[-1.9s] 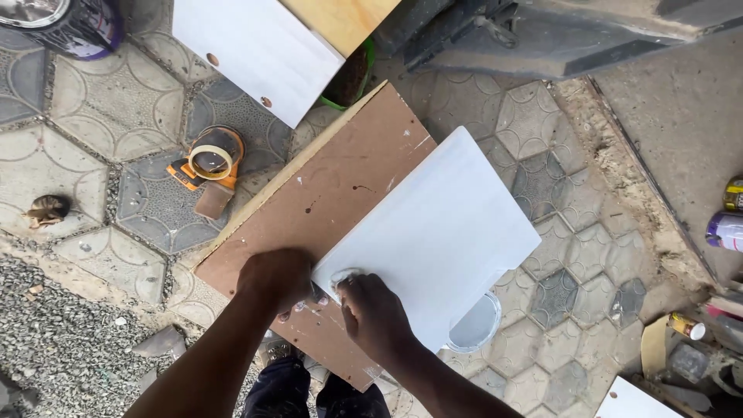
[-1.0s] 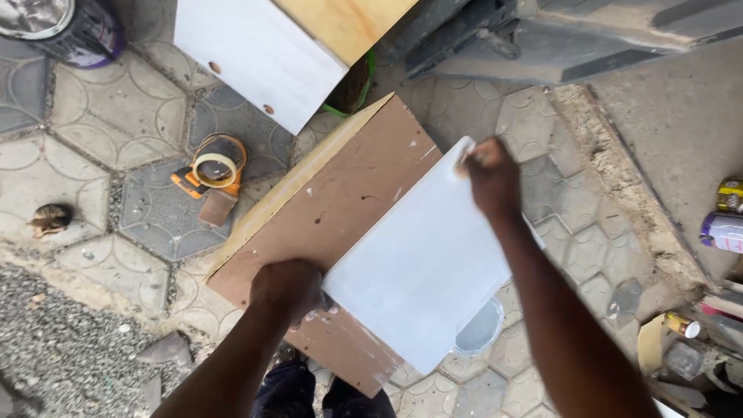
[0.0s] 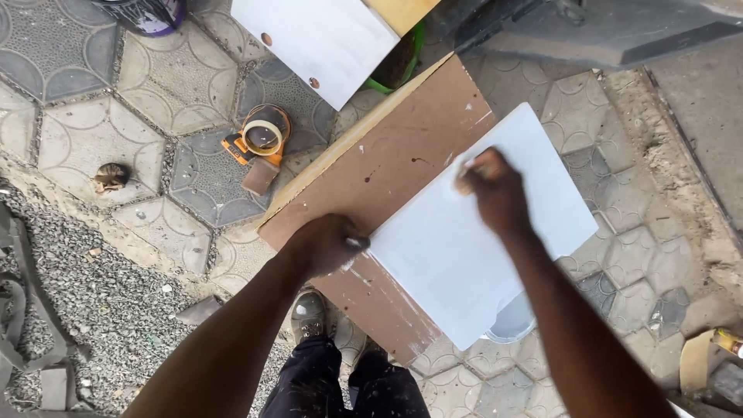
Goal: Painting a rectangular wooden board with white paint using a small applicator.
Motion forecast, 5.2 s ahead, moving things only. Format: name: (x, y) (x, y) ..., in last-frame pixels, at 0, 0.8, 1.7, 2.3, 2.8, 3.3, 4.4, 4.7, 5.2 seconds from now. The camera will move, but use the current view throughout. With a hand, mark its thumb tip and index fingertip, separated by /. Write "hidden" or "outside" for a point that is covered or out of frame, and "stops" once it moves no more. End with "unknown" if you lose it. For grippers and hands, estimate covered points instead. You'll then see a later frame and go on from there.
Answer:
small sponge paint applicator: (468, 176) (400, 205) (516, 338) (512, 328) (515, 326) (500, 302) (497, 303) (501, 294) (493, 301)
left hand: (364, 242)/(355, 260) (346, 222)/(336, 238) (490, 363)/(486, 398) (518, 381)/(505, 361) (519, 382)/(503, 357) (517, 379)/(501, 354) (490, 385)/(480, 380) (493, 386)/(482, 377) (478, 381)/(469, 386)
right hand: (463, 169)/(467, 170) (396, 208)/(400, 206) (529, 345)/(530, 332) (521, 333)/(517, 327) (526, 328)/(520, 324) (504, 307)/(498, 301) (507, 311)/(516, 312) (501, 298)/(494, 300) (504, 305)/(511, 307)

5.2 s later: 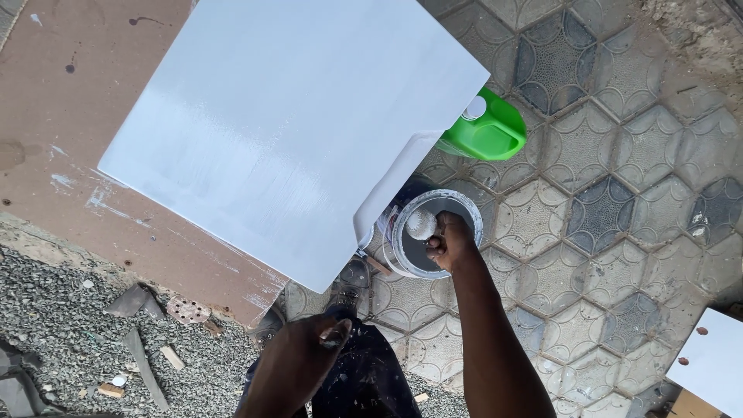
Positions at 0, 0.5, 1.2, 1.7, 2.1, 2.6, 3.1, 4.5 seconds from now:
small sponge paint applicator: (421, 225) (431, 222) (427, 154) (430, 154) (397, 186) (443, 151) (414, 175) (456, 134)
left hand: (348, 326)/(348, 334) (289, 308)/(280, 312) (278, 298)/(275, 318) (268, 301)/(252, 324) (265, 301)/(252, 322) (261, 307)/(254, 318) (270, 308)/(265, 328) (280, 304)/(267, 318)
right hand: (437, 228)/(446, 229) (444, 231)/(435, 218) (439, 158)/(436, 150) (436, 146)/(433, 140) (407, 198)/(387, 190) (449, 147)/(450, 134) (413, 178)/(410, 176) (463, 145)/(461, 142)

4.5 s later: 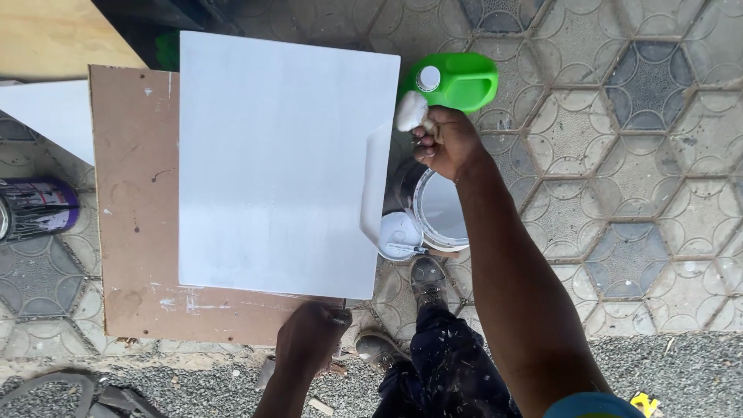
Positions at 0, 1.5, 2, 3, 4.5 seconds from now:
small sponge paint applicator: (412, 113) (381, 226) (366, 288) (412, 106) (424, 230)
right hand: (424, 117)/(420, 116) (388, 225)/(388, 215) (381, 324)/(359, 299) (426, 112)/(428, 109) (437, 240)/(424, 220)

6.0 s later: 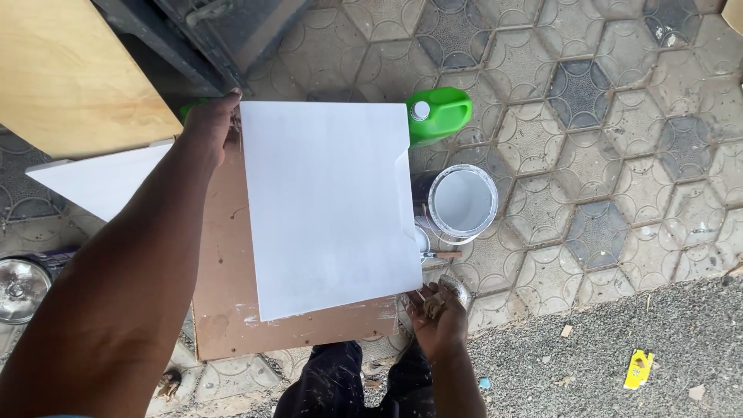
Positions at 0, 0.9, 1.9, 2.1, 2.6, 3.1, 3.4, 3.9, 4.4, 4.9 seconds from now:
white board with recessed handle: (331, 203) (579, 383) outside outside outside outside outside outside outside outside
small sponge paint applicator: (447, 296) outside outside outside outside outside outside outside outside outside
left hand: (241, 92)/(238, 104) (404, 309)/(408, 314) outside outside outside outside outside outside outside outside
right hand: (440, 290)/(433, 283) outside outside outside outside outside outside outside outside outside

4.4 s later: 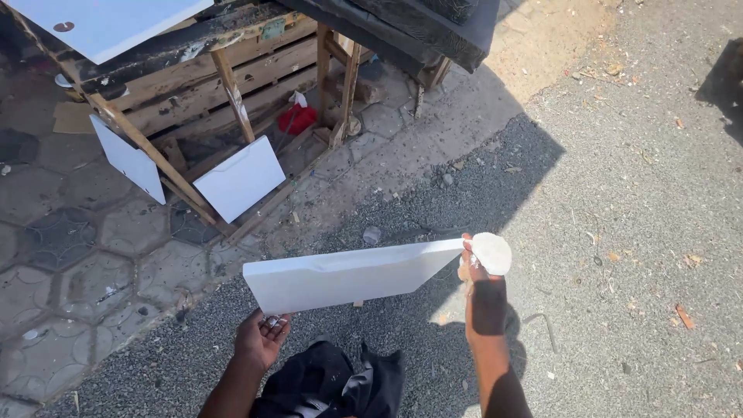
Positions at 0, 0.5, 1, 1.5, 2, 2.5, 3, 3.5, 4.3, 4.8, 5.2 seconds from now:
white board with recessed handle: (351, 278) (387, 199) (377, 187) (345, 169) (346, 157) (343, 143) (342, 140) (342, 143) (339, 141) stops
small sponge paint applicator: (490, 253) (499, 157) (438, 120) (385, 109) (376, 112) (378, 107) (375, 107) (377, 109) (372, 109) (368, 109) (361, 111)
left hand: (263, 310)/(273, 309) (310, 244)/(317, 247) (324, 254)/(327, 253) (317, 227)/(320, 228) (321, 203)/(325, 206) (316, 180)/(321, 184) (316, 175)/(322, 179) (314, 176)/(321, 179) (311, 176)/(318, 178) (310, 175)/(316, 177) (302, 143)/(305, 146)
right hand: (466, 261)/(471, 242) (487, 164)/(486, 152) (428, 127)/(425, 124) (380, 117)/(376, 119) (372, 117)/(368, 115) (373, 111)/(369, 109) (373, 115)/(368, 110) (374, 118)/(370, 113) (368, 116)/(366, 111) (364, 116)/(364, 110) (361, 116)/(362, 110)

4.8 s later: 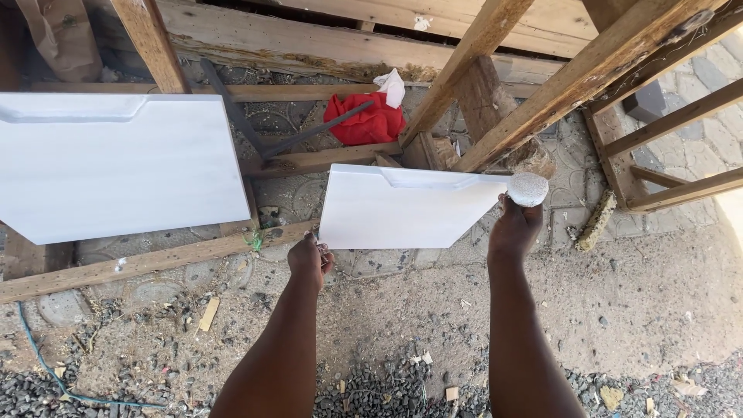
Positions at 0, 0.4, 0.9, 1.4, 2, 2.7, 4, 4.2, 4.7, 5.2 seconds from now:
white board with recessed handle: (406, 207) (406, 205) (405, 211) (400, 218) (372, 225) stops
small sponge paint applicator: (527, 189) (511, 183) (508, 175) (387, 190) (382, 187) outside hidden hidden hidden hidden
left hand: (308, 234)/(318, 242) (310, 167)/(315, 177) (341, 178)/(324, 170) (344, 185)/(318, 168) (288, 175)/(292, 185) outside unknown
right hand: (506, 199)/(516, 186) (501, 196)/(514, 182) (520, 178)/(527, 175) (402, 184)/(401, 177) (403, 185)/(397, 180) outside unknown

